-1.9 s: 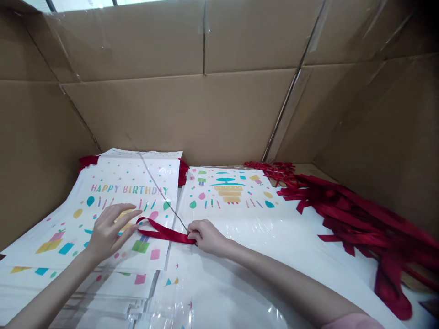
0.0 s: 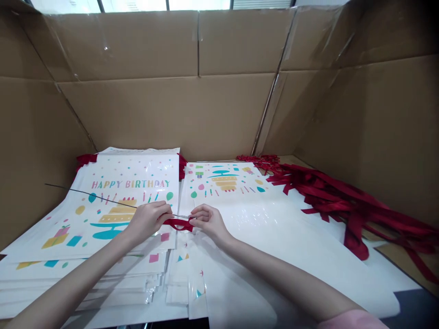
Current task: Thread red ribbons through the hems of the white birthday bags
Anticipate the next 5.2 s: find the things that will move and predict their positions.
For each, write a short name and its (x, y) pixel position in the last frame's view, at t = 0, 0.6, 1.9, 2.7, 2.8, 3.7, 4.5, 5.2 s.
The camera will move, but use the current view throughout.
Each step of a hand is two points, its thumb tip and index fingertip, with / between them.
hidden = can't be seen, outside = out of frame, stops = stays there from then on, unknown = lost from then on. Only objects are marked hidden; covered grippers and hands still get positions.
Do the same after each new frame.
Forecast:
thin metal threading rod: (118, 202) (152, 200) (148, 196) (151, 196) (151, 197) (153, 199) (151, 198) (144, 199)
red ribbon: (178, 224) (173, 229) (169, 230) (168, 232) (168, 233) (169, 232) stops
white birthday bag: (261, 256) (261, 256) (261, 256) (260, 244) stops
left hand: (170, 211)/(168, 217) (194, 218)/(185, 225) (193, 215)/(184, 217) (191, 215)/(185, 219) (191, 215)/(185, 219) (194, 215)/(186, 217) stops
right hand: (188, 222)/(193, 215) (190, 224)/(194, 209) (200, 219)/(198, 217) (200, 218)/(203, 220) (200, 218)/(203, 221) (201, 218)/(205, 220) (199, 216)/(202, 217) (200, 216)/(200, 214)

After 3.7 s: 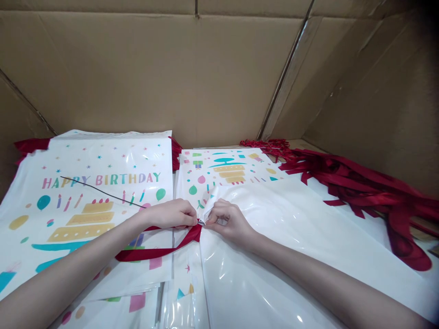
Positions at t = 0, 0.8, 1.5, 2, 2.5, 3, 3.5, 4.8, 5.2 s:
thin metal threading rod: (132, 203) (128, 203) (118, 205) (136, 205) (139, 211) (162, 213) (181, 217) (164, 222) hidden
red ribbon: (159, 252) (160, 249) (161, 246) (162, 244) (157, 245) (162, 227) (168, 232) (175, 229) (188, 226)
white birthday bag: (288, 256) (286, 256) (285, 255) (296, 271) stops
left hand: (196, 222)/(184, 226) (197, 220)/(184, 224) (197, 219)/(187, 224) (199, 217)/(191, 219) (138, 208)/(136, 203) (154, 209)/(149, 215) (174, 215)/(173, 219) (158, 216)/(154, 223) (194, 213)/(190, 219)
right hand: (205, 224)/(211, 227) (202, 223)/(207, 223) (204, 222)/(203, 219) (208, 227)/(202, 227) (208, 240)/(199, 230) (206, 249)/(195, 229) (206, 247)/(196, 225) (205, 249)/(194, 221) (206, 245)/(197, 215)

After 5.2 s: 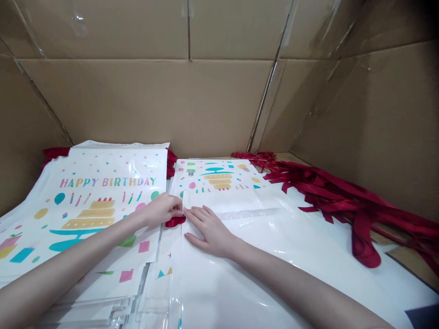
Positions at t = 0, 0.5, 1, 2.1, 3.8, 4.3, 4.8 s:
thin metal threading rod: hidden hidden hidden hidden (355, 191) (350, 172) (346, 154)
red ribbon: (175, 221) (176, 218) (178, 219) hidden (304, 201) (301, 214) (301, 214)
white birthday bag: (257, 256) (257, 256) (257, 256) (257, 256) (254, 277) (253, 289) (257, 286)
left hand: (181, 211)/(177, 216) (166, 213)/(170, 217) (173, 215)/(174, 218) (197, 223)/(204, 215) (194, 230)/(205, 221) stops
right hand: (187, 236)/(183, 212) (188, 235)/(182, 211) (190, 231)/(186, 204) (202, 221)/(195, 192) (403, 168)/(400, 172) unknown

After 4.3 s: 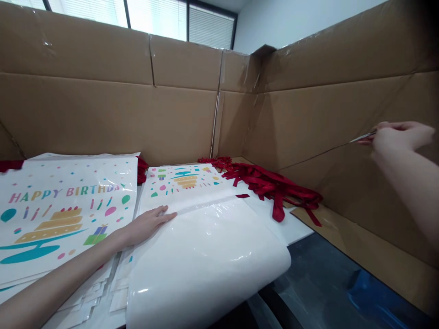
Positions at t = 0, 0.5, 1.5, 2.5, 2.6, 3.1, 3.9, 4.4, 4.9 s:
thin metal threading rod: (263, 163) (259, 152) (191, 190) (199, 184) stops
white birthday bag: (209, 251) (212, 248) (211, 250) (198, 252) (198, 252) (196, 252) (194, 254) (193, 255) (205, 239)
left hand: (165, 220)/(175, 214) (166, 220)/(175, 214) (145, 218)/(137, 222) (145, 206)/(139, 198) (143, 207)/(139, 201) (143, 207)/(139, 208) (144, 207)/(138, 210) (145, 207)/(138, 211) (154, 192)/(148, 186)

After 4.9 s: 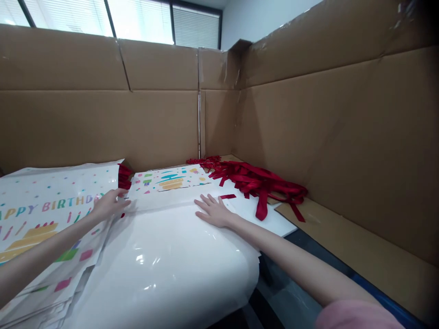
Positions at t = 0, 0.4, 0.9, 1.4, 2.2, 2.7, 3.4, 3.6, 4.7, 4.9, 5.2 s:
red ribbon: hidden hidden hidden (244, 183) (249, 181) (244, 177) (143, 154) (123, 176) (116, 177) (123, 173) (126, 170)
left hand: (132, 200)/(127, 193) (211, 186)/(213, 185) (250, 194)/(245, 190) (242, 180)/(245, 182) (246, 181)/(246, 181) (240, 173)/(237, 176) (126, 126)/(125, 128) (105, 131)/(105, 132) (115, 155)/(115, 161) (128, 157)/(127, 164) (134, 158)/(132, 165)
right hand: (196, 213)/(195, 201) (230, 186)/(231, 192) (253, 185)/(252, 186) (251, 184)/(250, 181) (253, 182)/(253, 179) (255, 180)/(256, 179) (270, 178)/(269, 177) (244, 180)/(240, 175) (226, 172)/(223, 164) (181, 176)/(179, 171) (154, 207)/(155, 187)

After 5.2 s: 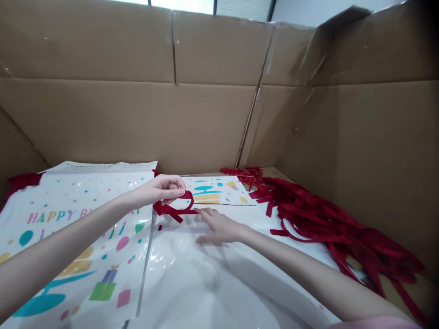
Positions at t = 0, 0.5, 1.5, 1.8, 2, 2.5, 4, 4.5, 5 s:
thin metal threading rod: (223, 204) (223, 204) (223, 204) (223, 204) (223, 204) (214, 202) (89, 242) (95, 262) (91, 259)
red ribbon: (176, 207) (175, 224) (241, 225) (229, 233) (259, 237) (253, 247) (226, 252) (224, 253) (225, 256)
left hand: (187, 193)/(181, 195) (181, 208)/(175, 210) (187, 220)/(179, 223) (224, 227)/(216, 228) (220, 221)/(215, 224) (194, 200)/(191, 202) (58, 261)/(56, 258) (67, 271)/(59, 281) (79, 268)/(79, 266)
right hand: (198, 245)/(195, 209) (210, 265)/(202, 220) (302, 207)/(312, 211) (219, 211)/(210, 208) (213, 207)/(206, 213) (239, 230)/(236, 229) (198, 223)/(198, 224) (196, 227)/(197, 214) (191, 224)/(192, 228)

